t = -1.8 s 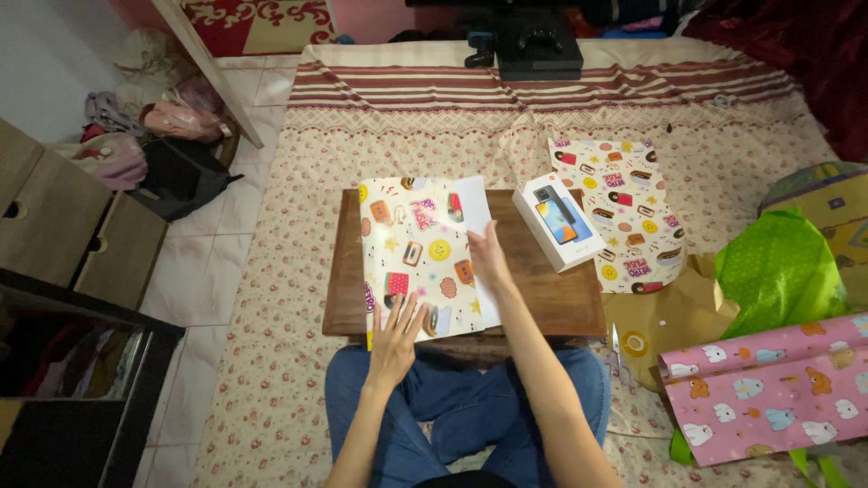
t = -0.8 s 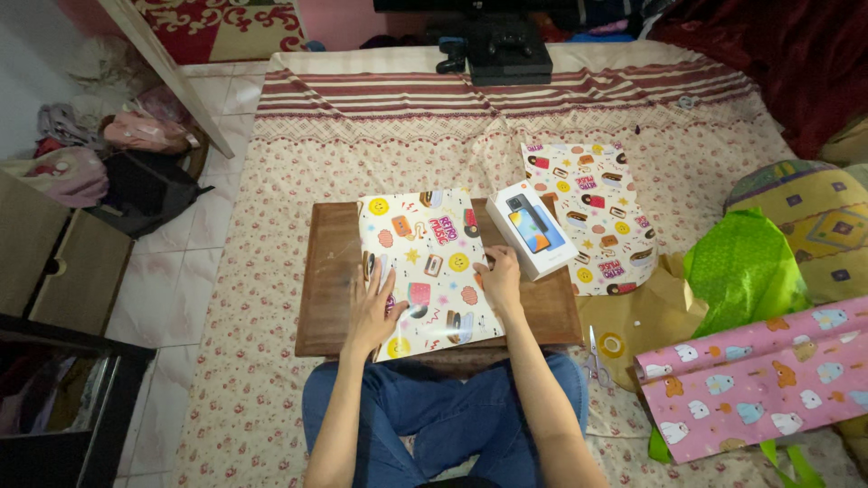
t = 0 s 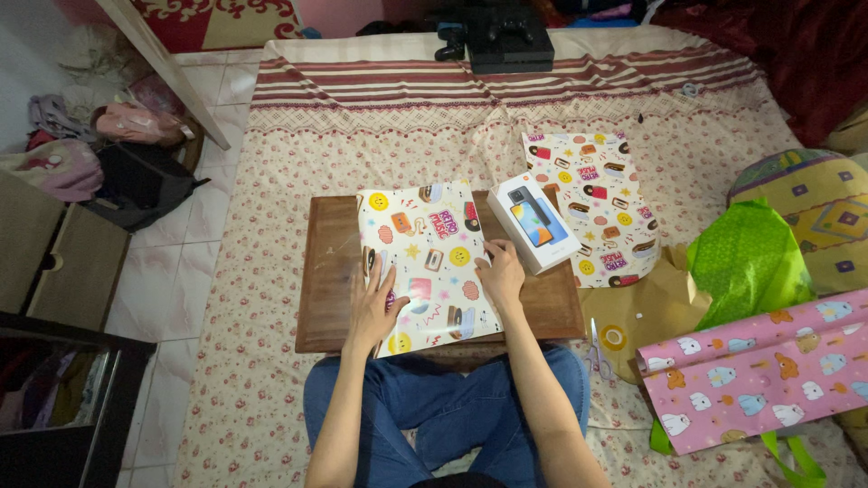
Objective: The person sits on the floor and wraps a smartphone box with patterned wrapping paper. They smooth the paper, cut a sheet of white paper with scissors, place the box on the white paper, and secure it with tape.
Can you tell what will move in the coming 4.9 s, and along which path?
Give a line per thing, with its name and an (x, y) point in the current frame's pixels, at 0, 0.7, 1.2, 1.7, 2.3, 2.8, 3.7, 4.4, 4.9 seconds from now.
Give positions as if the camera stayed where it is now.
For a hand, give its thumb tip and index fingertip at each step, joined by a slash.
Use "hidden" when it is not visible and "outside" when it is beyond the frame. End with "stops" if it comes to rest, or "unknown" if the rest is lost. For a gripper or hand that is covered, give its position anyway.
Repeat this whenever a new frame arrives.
left hand: (409, 301)/(394, 267) (409, 300)/(394, 267) (409, 297)/(395, 266) (398, 288)/(386, 259) (371, 237)/(363, 217) (368, 220)/(363, 199) (374, 290)/(351, 254) (379, 304)/(345, 260) (380, 337)/(350, 281)
right hand: (475, 266)/(485, 245) (476, 265)/(485, 245) (481, 263)/(483, 238) (477, 276)/(473, 243) (479, 276)/(473, 243) (475, 281)/(474, 242) (478, 266)/(469, 237) (395, 282)/(393, 254) (395, 281)/(393, 252)

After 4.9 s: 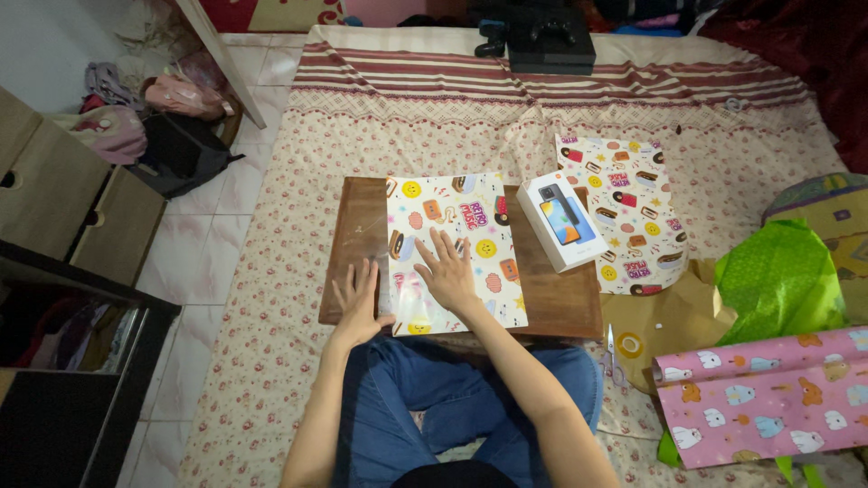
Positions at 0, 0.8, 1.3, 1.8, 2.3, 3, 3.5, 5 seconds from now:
left hand: (396, 320)/(373, 262) (396, 324)/(404, 326) (393, 322)/(402, 328) (379, 305)/(369, 293) (396, 337)/(379, 304) (404, 284)/(393, 263) (409, 288)/(394, 263) (410, 301)/(388, 274)
right hand: (416, 267)/(417, 239) (412, 276)/(413, 249) (410, 276)/(414, 249) (417, 273)/(420, 247) (416, 272)/(420, 246) (419, 267)/(419, 242) (398, 251)/(396, 225) (401, 273)/(395, 244)

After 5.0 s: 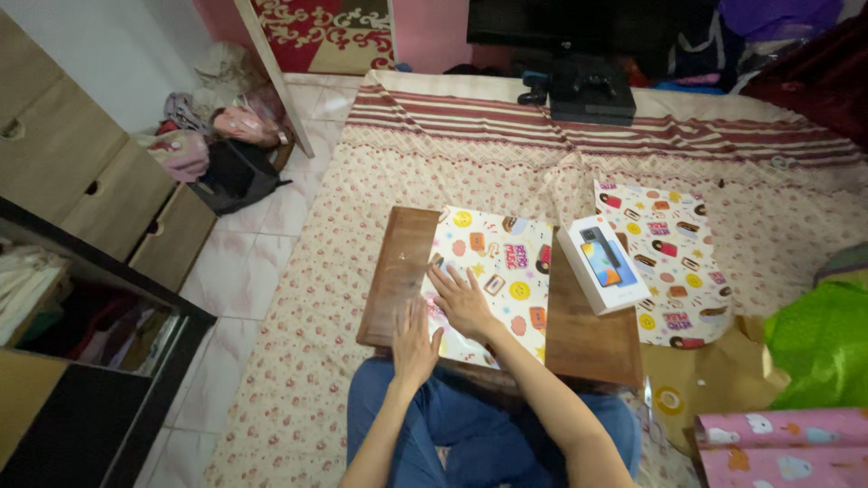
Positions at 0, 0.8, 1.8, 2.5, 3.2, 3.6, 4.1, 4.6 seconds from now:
patterned wrapping paper sheet with white back: (488, 286) (485, 295) (483, 300) (428, 289) (368, 256) (477, 269) (442, 286) (450, 307)
scissors with lilac handles: (648, 407) (648, 407) (640, 424) (553, 379) (539, 393) (557, 398) (589, 367) (537, 324)
left hand: (442, 330)/(423, 301) (430, 379)/(422, 350) (446, 321)/(444, 318) (353, 337)/(342, 326) (345, 273)/(348, 276) (459, 325)/(466, 315) (375, 198)/(380, 186) (438, 195)/(455, 179)
right hand: (435, 302)/(432, 272) (536, 334)/(537, 317) (638, 437)/(647, 445) (539, 393)/(544, 389) (522, 384)/(530, 370) (546, 391)/(542, 384) (577, 363)/(583, 369) (532, 338)/(506, 323)

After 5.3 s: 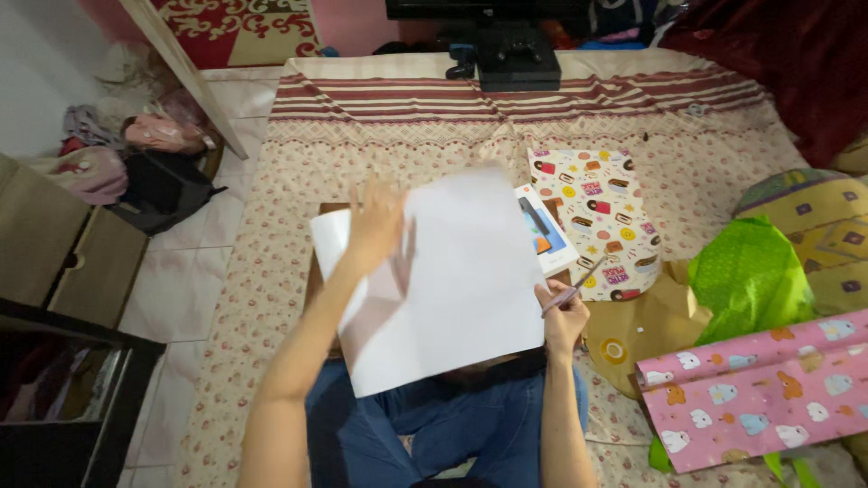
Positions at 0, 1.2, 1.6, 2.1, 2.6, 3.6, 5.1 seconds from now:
patterned wrapping paper sheet with white back: (434, 285) (442, 269) (441, 263) (436, 269) stops
scissors with lilac handles: (572, 290) (602, 301) (600, 292) (589, 287) (570, 292) (450, 304) (496, 300)
left hand: (403, 220)/(405, 190) (374, 336)/(371, 324) (336, 330)/(305, 314) (434, 301)/(417, 271) (432, 296)/(420, 268) (381, 298)/(368, 277) (405, 363)/(412, 379)
right hand: (539, 287)/(549, 285) (574, 293)/(581, 296) (570, 286)/(579, 288) (562, 284)/(570, 286) (557, 299)/(560, 307) (460, 325)/(469, 328) (488, 315)/(491, 318)

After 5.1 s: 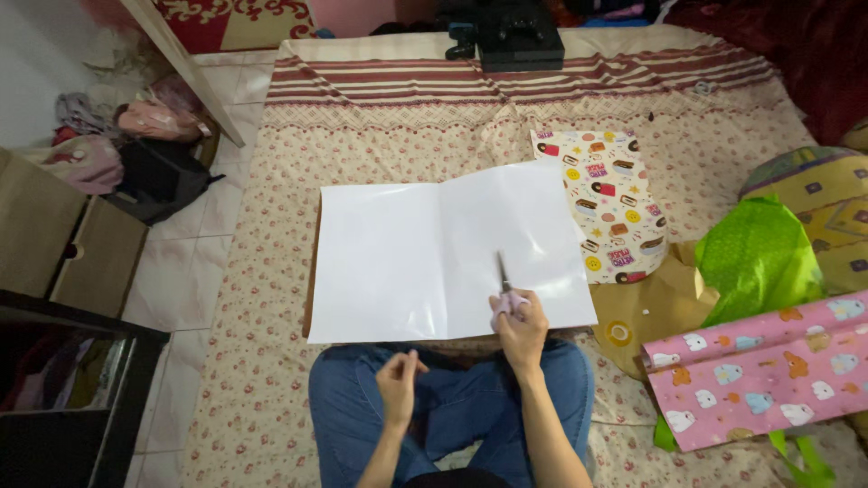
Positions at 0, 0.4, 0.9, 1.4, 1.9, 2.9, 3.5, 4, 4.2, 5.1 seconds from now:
scissors with lilac handles: (506, 287) (500, 363) (468, 385) (462, 369) (460, 361) stops
left hand: (415, 352)/(422, 367) (430, 337)/(437, 343) (436, 330)/(442, 333) (440, 331)/(445, 332) (442, 331)/(445, 330) (442, 331)/(444, 330) (440, 332)/(444, 331) (446, 334)/(445, 340) stops
right hand: (497, 303)/(501, 306) (490, 379)/(491, 379) (481, 414)/(476, 431) (478, 390)/(471, 412) (465, 382)/(468, 403) (464, 381)/(468, 401) (460, 386)/(465, 402) (465, 382)/(464, 403) (464, 382)/(465, 402) (466, 378)/(466, 397)

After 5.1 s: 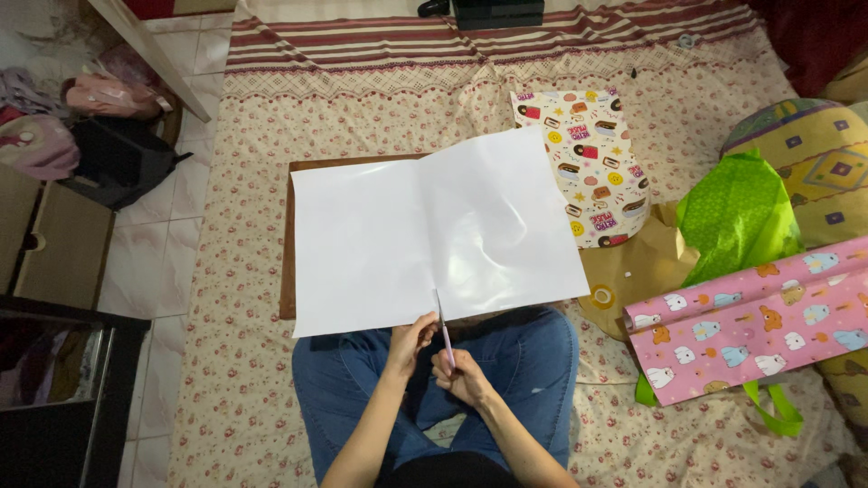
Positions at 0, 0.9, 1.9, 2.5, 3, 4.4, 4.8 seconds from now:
patterned wrapping paper sheet with white back: (430, 235) (432, 240) (434, 243) (436, 247) (436, 248) (437, 254) (438, 256)
scissors with lilac handles: (445, 331) (445, 329) (446, 326) (447, 322) (448, 320) (448, 312) (450, 310)
left hand: (431, 315)/(433, 320) (432, 319)/(434, 326) (436, 321)/(435, 329) (435, 324)/(437, 333) (437, 327)/(439, 336) (440, 333)/(443, 342) (442, 336)/(445, 344)
right hand: (452, 353)/(453, 371) (453, 348)/(452, 368) (454, 340)/(454, 360) (457, 333)/(454, 355) (456, 330)/(453, 353) (456, 319)/(447, 338) (457, 320)/(447, 338)

